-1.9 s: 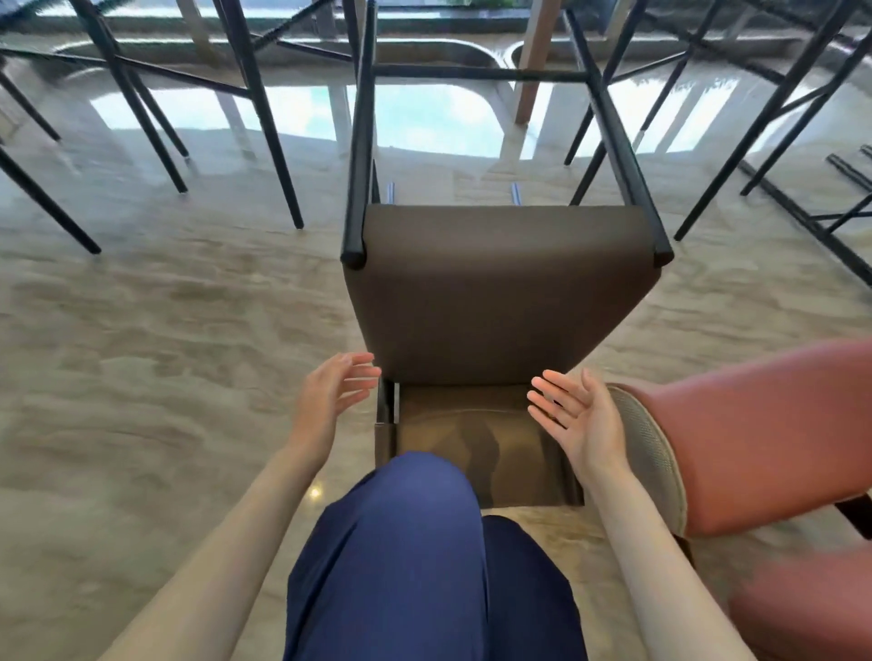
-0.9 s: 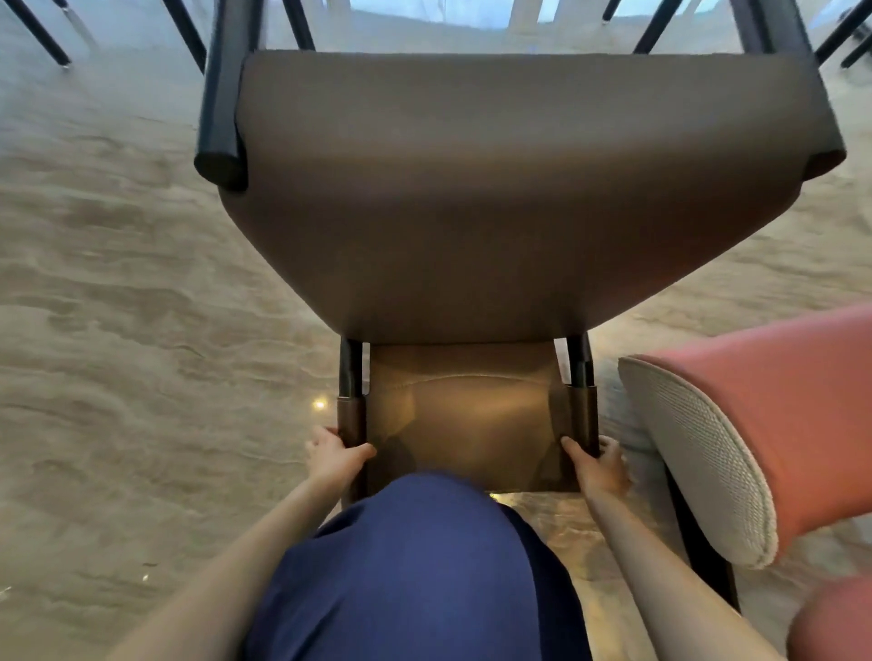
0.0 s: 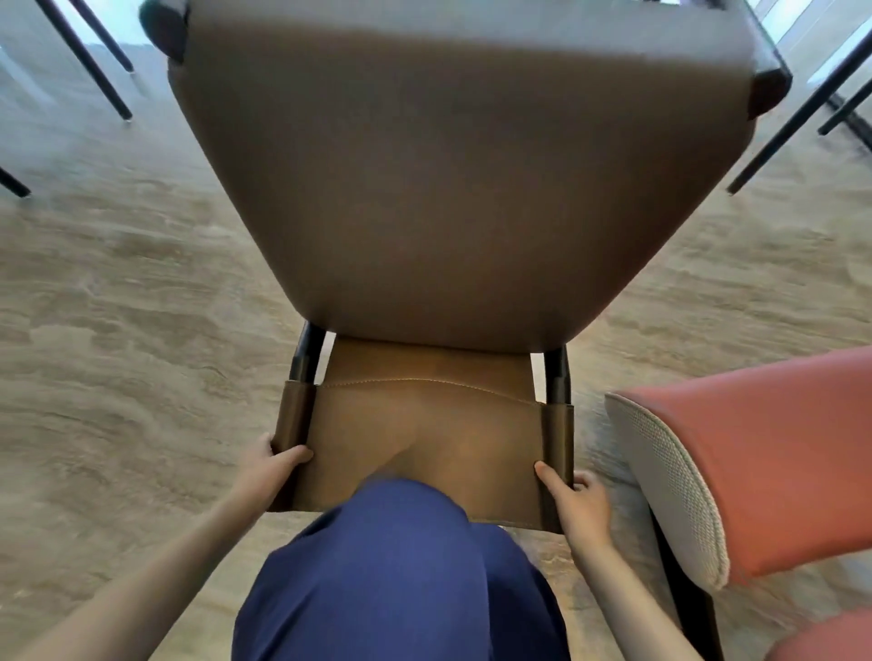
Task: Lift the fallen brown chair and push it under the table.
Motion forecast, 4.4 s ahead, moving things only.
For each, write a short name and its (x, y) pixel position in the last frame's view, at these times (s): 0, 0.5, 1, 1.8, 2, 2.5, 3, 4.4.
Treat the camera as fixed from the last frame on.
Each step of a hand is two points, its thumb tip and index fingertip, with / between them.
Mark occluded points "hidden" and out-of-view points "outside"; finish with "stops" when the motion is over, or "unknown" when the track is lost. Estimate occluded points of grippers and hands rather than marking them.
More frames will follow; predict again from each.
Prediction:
brown bar chair with black legs: (450, 211) (465, 115) outside outside outside outside outside outside
left hand: (309, 454)/(298, 447) (261, 394)/(242, 390) (182, 284)/(147, 230) unknown
right hand: (535, 463)/(551, 477) (591, 416)/(612, 412) (710, 304)/(724, 271) unknown

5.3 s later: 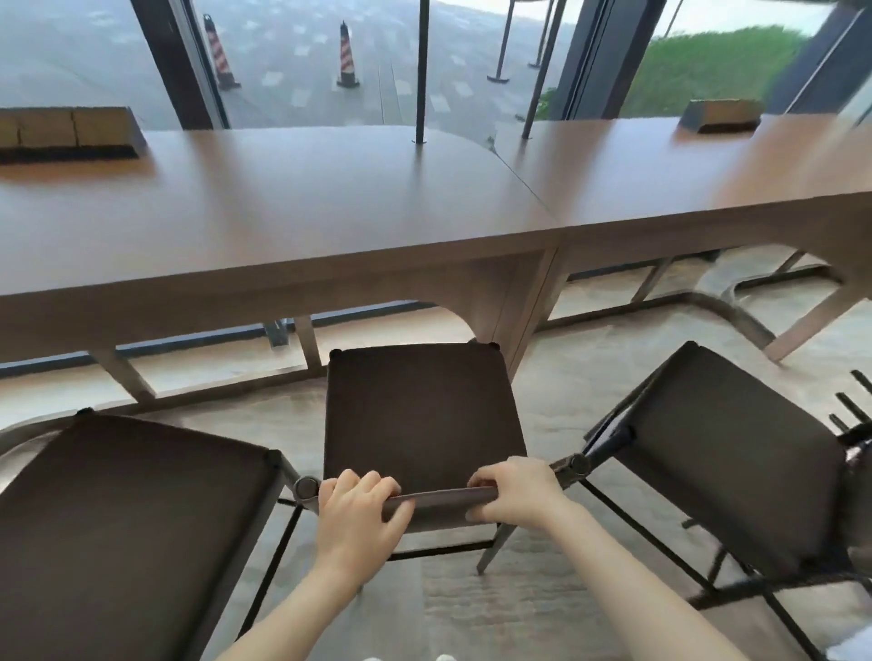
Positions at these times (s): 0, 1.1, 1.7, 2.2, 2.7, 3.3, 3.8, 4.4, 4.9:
brown bar chair with black legs: (422, 429) (439, 399) (439, 399) hidden hidden hidden hidden hidden hidden
left hand: (410, 502)/(399, 511) (801, 547)/(818, 547) outside outside outside outside outside outside outside
right hand: (464, 507)/(468, 480) outside outside outside outside outside outside outside outside

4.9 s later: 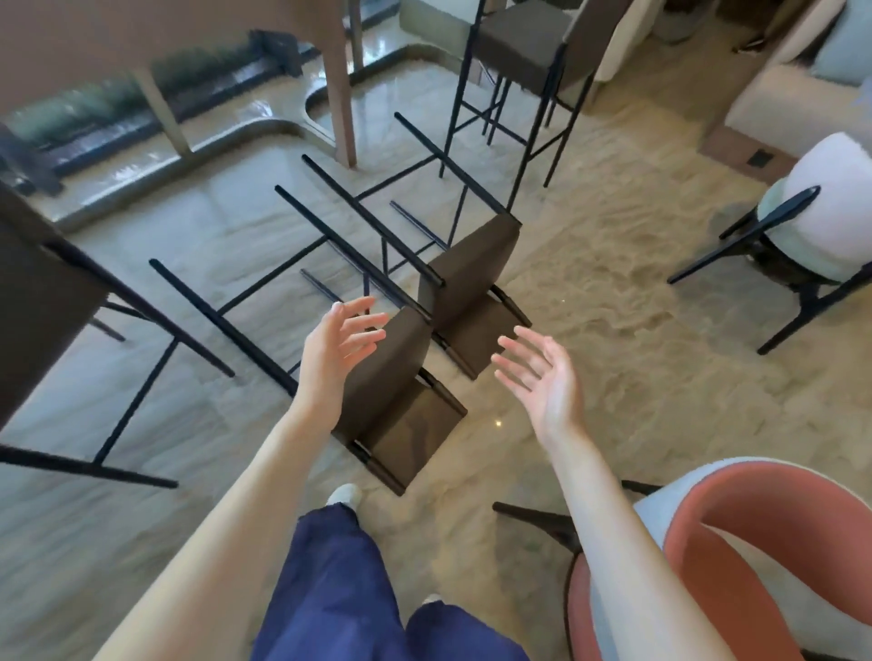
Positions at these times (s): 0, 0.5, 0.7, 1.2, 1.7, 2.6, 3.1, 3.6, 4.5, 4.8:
brown bar chair with black legs: (381, 375) (381, 375) (381, 375) (381, 375) (381, 375) (344, 361) (344, 358) (331, 353) (314, 348) (306, 342)
left hand: (341, 303)/(376, 303) (306, 370)/(335, 364) (319, 372)/(341, 366) (350, 390)/(367, 384) (420, 425)/(424, 423) (416, 480)/(418, 478) (412, 485)/(409, 479) (418, 464)/(421, 441) (391, 464)/(401, 439) (386, 460)/(395, 433)
right hand: (547, 339)/(516, 333) (483, 377)/(459, 372) (459, 378)/(439, 373) (430, 391)/(419, 387) (446, 418)/(436, 417) (440, 435)/(439, 438) (436, 431)/(438, 433) (432, 431)/(431, 432) (432, 433)/(407, 422) (422, 427)/(400, 415)

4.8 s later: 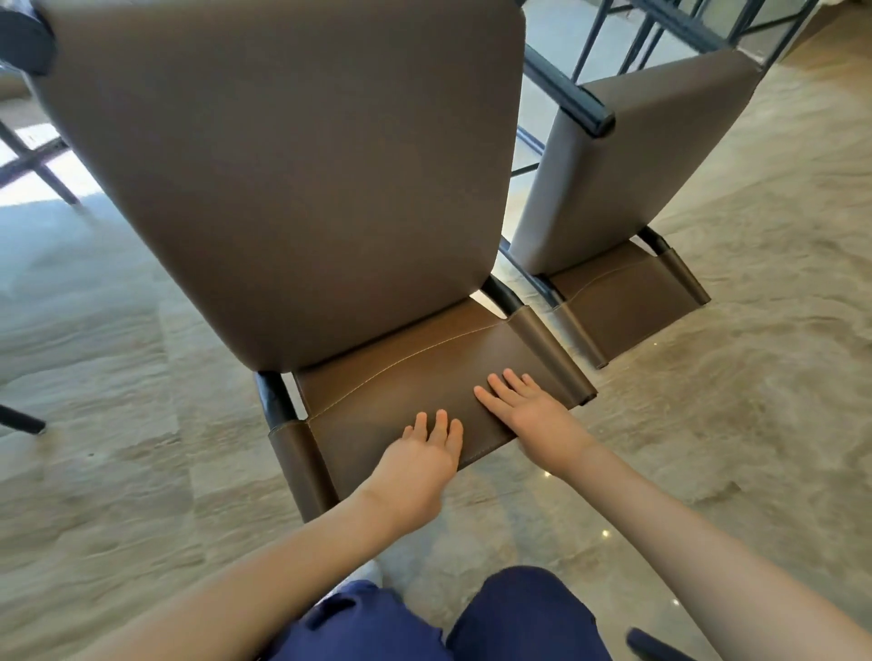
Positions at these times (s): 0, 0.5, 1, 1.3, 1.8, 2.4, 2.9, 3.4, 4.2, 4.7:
brown bar chair with black legs: (320, 211) outside outside outside outside outside outside outside outside outside
left hand: (424, 469)/(457, 410) (310, 317)/(385, 256) outside outside outside outside outside outside outside outside
right hand: (522, 412)/(476, 373) (479, 260)/(417, 227) outside/(349, 23) outside outside outside outside outside outside outside

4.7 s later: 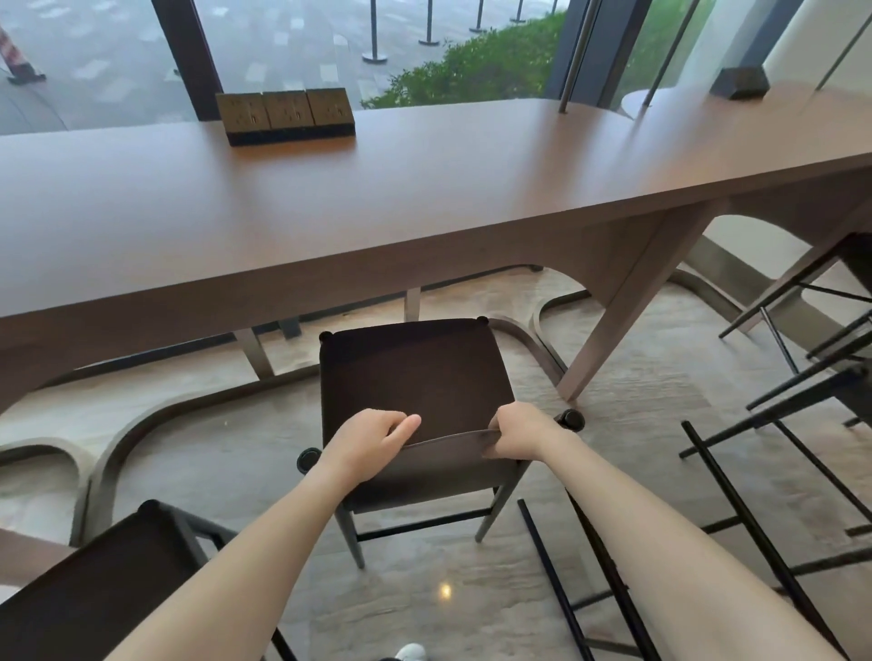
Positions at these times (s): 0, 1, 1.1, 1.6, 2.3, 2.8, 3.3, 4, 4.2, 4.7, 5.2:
brown bar chair with black legs: (416, 402) (243, 295) stops
left hand: (418, 414)/(395, 442) (559, 389)/(571, 395) (632, 433)/(641, 440) outside outside outside unknown
right hand: (482, 451)/(496, 451) (838, 544)/(752, 504) outside/(853, 603) unknown

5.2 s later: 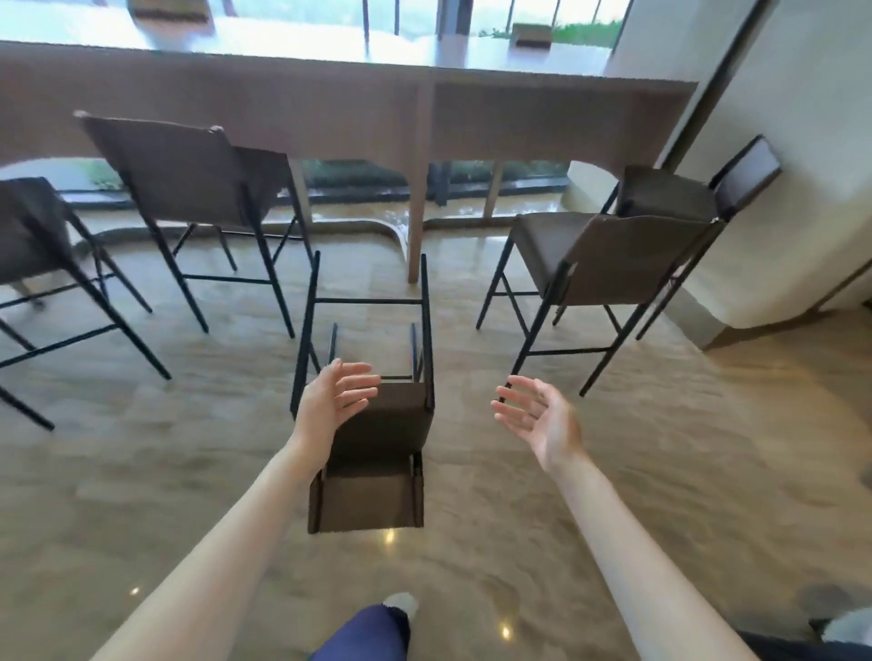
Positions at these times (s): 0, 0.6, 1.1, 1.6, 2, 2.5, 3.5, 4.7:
left hand: (338, 362)/(371, 372) (249, 445)/(291, 447) (219, 398)/(257, 402) (299, 442)/(320, 444) (323, 467)/(338, 469) (339, 495)/(346, 497) (392, 528)/(402, 534) (337, 515)/(344, 513)
right hand: (538, 385)/(511, 385) (465, 422)/(440, 425) (418, 387)/(398, 390) (416, 440)/(404, 441) (408, 467)/(400, 468) (412, 498)/(412, 498) (411, 507)/(418, 513) (410, 510)/(416, 514)

